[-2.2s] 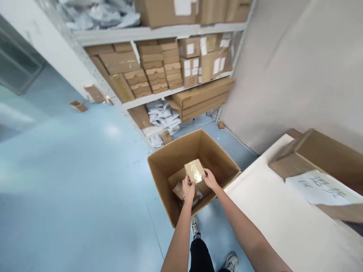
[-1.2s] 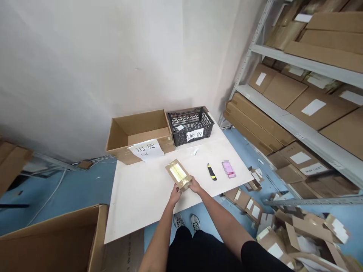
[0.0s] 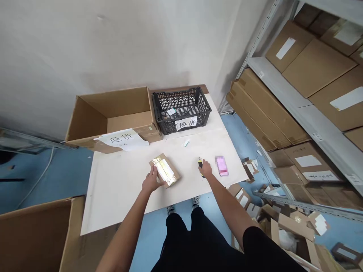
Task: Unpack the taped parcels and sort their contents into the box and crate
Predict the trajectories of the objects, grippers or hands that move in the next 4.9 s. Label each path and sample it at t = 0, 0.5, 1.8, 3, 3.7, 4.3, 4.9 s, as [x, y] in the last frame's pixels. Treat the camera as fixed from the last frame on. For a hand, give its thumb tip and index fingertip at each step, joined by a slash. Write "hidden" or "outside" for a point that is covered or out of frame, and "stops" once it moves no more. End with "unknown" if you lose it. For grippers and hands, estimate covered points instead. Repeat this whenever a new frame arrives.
black and yellow utility knife: [201, 166] [192, 159] [164, 168] [187, 160] [189, 170] [184, 170] [180, 170]
left hand: [165, 182]/[156, 167] [166, 184]/[157, 167] [166, 186]/[158, 167] [169, 180]/[166, 171] [168, 180]/[169, 170] [159, 177]/[157, 170] [160, 186]/[166, 169]
right hand: [198, 168]/[201, 160] [191, 164]/[191, 158] [163, 175]/[160, 164] [185, 161]/[185, 159] [183, 168]/[186, 171] unknown

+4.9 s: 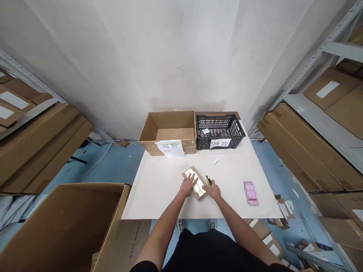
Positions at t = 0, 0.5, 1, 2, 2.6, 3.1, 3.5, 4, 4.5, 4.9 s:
small taped cardboard parcel: [196, 182] [199, 183] [199, 184] [206, 182] [189, 181] [187, 183] [188, 185] [188, 185] [189, 183] [193, 181]
black and yellow utility knife: [210, 183] [222, 185] [220, 191] [216, 184] [199, 186] [195, 186] [186, 174] [187, 175] [199, 198] [209, 187]
left hand: [191, 192]/[198, 179] [201, 192]/[199, 180] [201, 192]/[200, 181] [205, 193]/[203, 185] [189, 195]/[187, 183] [186, 186]/[182, 174] [188, 190]/[185, 175] [187, 190]/[184, 175] [187, 189]/[184, 174] [194, 188]/[188, 177]
right hand: [204, 184]/[211, 182] [217, 177]/[220, 183] [215, 185]/[219, 191] [215, 176]/[214, 180] [196, 177]/[197, 182] [192, 179]/[193, 183] [184, 174]/[185, 175] [185, 182]/[187, 178] [198, 203]/[197, 200] [204, 186]/[209, 188]

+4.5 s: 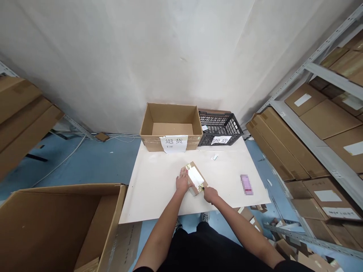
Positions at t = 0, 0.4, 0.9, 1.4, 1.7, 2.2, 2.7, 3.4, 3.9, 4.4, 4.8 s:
small taped cardboard parcel: [195, 178] [198, 176] [202, 178] [202, 177] [202, 177] [205, 176] [208, 176] [205, 178] [205, 177] [205, 177] [210, 178]
black and yellow utility knife: [206, 192] [214, 181] [221, 175] [223, 184] [224, 186] [219, 184] [220, 166] [224, 169] [226, 182] [230, 188] [225, 186]
left hand: [193, 184]/[188, 170] [199, 183]/[193, 172] [205, 183]/[198, 177] [204, 182]/[200, 171] [204, 182]/[200, 172] [199, 175]/[197, 168] [202, 183]/[204, 176] [208, 184]/[207, 176] [207, 184]/[205, 176] [208, 184]/[206, 176] [204, 179]/[203, 171]
right hand: [205, 197]/[204, 195] [210, 180]/[214, 182] [217, 171]/[217, 174] [219, 177]/[220, 183] [219, 180]/[222, 186] [215, 179]/[217, 183] [214, 166]/[218, 167] [221, 166]/[222, 169] [221, 176]/[223, 182] [223, 182]/[226, 187] [220, 180]/[221, 184]

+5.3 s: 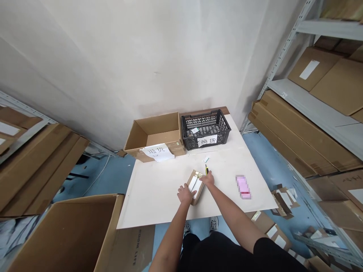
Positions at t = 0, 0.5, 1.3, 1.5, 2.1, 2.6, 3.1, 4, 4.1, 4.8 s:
black and yellow utility knife: [207, 173] [210, 183] [223, 183] [223, 186] stops
left hand: [194, 191]/[185, 185] [191, 188]/[185, 184] [192, 188]/[185, 184] [192, 188]/[185, 185] [184, 188]/[185, 191] [188, 190]/[191, 185] [193, 196]/[193, 197] [185, 203]/[188, 203] [184, 203]/[187, 203] [188, 200]/[193, 199]
right hand: [200, 179]/[205, 174] [207, 179]/[209, 181] [218, 181]/[221, 179] [205, 183]/[210, 177] [194, 188]/[204, 177] [205, 189]/[205, 179] [202, 181]/[199, 169] [189, 191]/[187, 186] [190, 194]/[188, 191] [192, 179]/[190, 173]

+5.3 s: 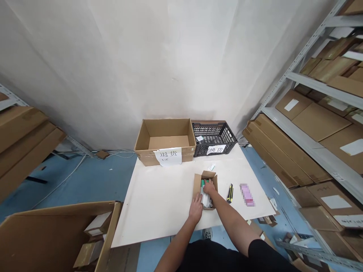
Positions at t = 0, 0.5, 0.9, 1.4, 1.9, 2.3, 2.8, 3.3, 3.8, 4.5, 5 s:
small taped cardboard parcel: [206, 190] [204, 190] [202, 190] [175, 186] [167, 191] [171, 190] stops
green and white product box: [204, 186] [205, 186] [205, 185] [201, 174] [202, 189] [206, 186] [204, 186] [204, 187] [205, 186] [214, 193] [214, 193]
light blue tumbler: hidden hidden hidden hidden hidden hidden [203, 185] [203, 185] [213, 167] [215, 168] [214, 163]
left hand: [201, 206]/[202, 206] [199, 205]/[201, 205] [196, 204]/[197, 204] [173, 202]/[175, 204] [167, 206]/[171, 199] [204, 187]/[203, 181] [198, 184]/[198, 175] [202, 192]/[200, 179] [206, 194]/[201, 179] [218, 164]/[204, 144] [220, 160]/[202, 139]
right hand: [205, 186]/[205, 180] [201, 182]/[206, 177] [201, 182]/[201, 174] [203, 170]/[203, 161] [203, 194]/[201, 180] [202, 191]/[206, 181] [209, 185]/[208, 178] [202, 189]/[204, 184] [213, 163]/[217, 159] [218, 175]/[215, 156] [212, 177]/[223, 152]

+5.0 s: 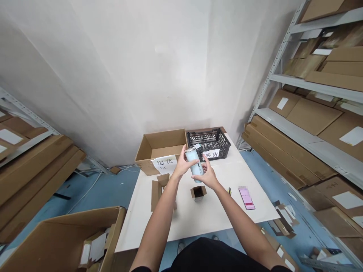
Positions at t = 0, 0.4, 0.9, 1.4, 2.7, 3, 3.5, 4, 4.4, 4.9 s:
green and white product box: [199, 193] [199, 193] [199, 193] [199, 193] [195, 191] [194, 191] [193, 181] [195, 137] [195, 142] [193, 142]
light blue tumbler: [195, 165] [197, 167] [199, 168] [197, 181] hidden hidden hidden hidden hidden hidden
left hand: [197, 161]/[185, 145] [198, 162]/[187, 147] [201, 165]/[188, 150] [199, 180]/[194, 168] [195, 191]/[195, 188] [194, 197]/[195, 188] [193, 186]/[193, 178] [193, 142]/[192, 136] [190, 142]/[189, 136] [173, 160]/[172, 152]
right hand: [193, 177]/[204, 154] [195, 178]/[205, 156] [197, 181]/[206, 160] [203, 194]/[205, 178] [199, 197]/[198, 189] [199, 197]/[198, 189] [196, 185]/[198, 178] [197, 141]/[196, 135] [197, 143]/[197, 136] [178, 159]/[177, 149]

